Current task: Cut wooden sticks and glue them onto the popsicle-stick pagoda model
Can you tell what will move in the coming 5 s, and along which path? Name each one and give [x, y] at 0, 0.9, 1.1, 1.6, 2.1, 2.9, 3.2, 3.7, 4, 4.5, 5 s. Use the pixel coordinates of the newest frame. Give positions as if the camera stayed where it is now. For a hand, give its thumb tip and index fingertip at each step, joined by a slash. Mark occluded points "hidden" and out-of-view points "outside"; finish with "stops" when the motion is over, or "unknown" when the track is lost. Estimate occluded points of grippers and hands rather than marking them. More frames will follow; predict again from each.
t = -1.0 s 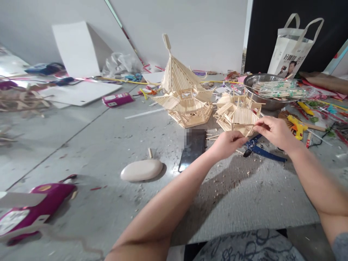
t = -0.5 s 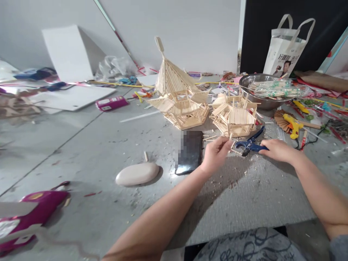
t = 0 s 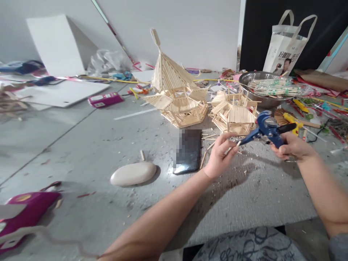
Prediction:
blue ratchet cutter: [269, 130] [266, 134] [256, 139] [248, 147] [248, 149] [263, 141] [256, 149] [254, 149] [248, 156] [255, 143] [250, 142]
short wooden stick: [238, 145] [243, 147] [236, 142] [241, 147] [238, 149] [244, 150] [244, 153] [243, 151] [244, 150] [245, 149] [237, 144]
left hand: [237, 148]/[237, 150] [242, 152]/[242, 155] [235, 146]/[237, 149] [239, 153]/[241, 154] [239, 155]/[241, 158] [247, 156]/[242, 164] [243, 155]/[240, 162] [241, 151]/[238, 159] [241, 149]/[238, 160] [247, 152]/[247, 154] [240, 147]/[238, 147]
right hand: [279, 151]/[279, 151] [257, 145]/[254, 136] [254, 148]/[254, 135] [251, 155]/[247, 142] [251, 156]/[247, 144] [253, 149]/[252, 142] [250, 156]/[247, 149] [252, 156]/[247, 148] [250, 160]/[246, 154] [246, 154]/[250, 160] [251, 151]/[249, 138]

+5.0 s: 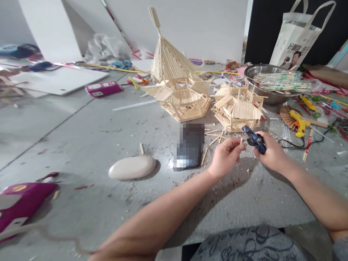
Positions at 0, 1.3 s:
blue ratchet cutter: [254, 140] [249, 147]
left hand: [245, 145]/[243, 145] [244, 151]/[243, 156]
right hand: [255, 149]/[254, 135] [255, 154]/[252, 144]

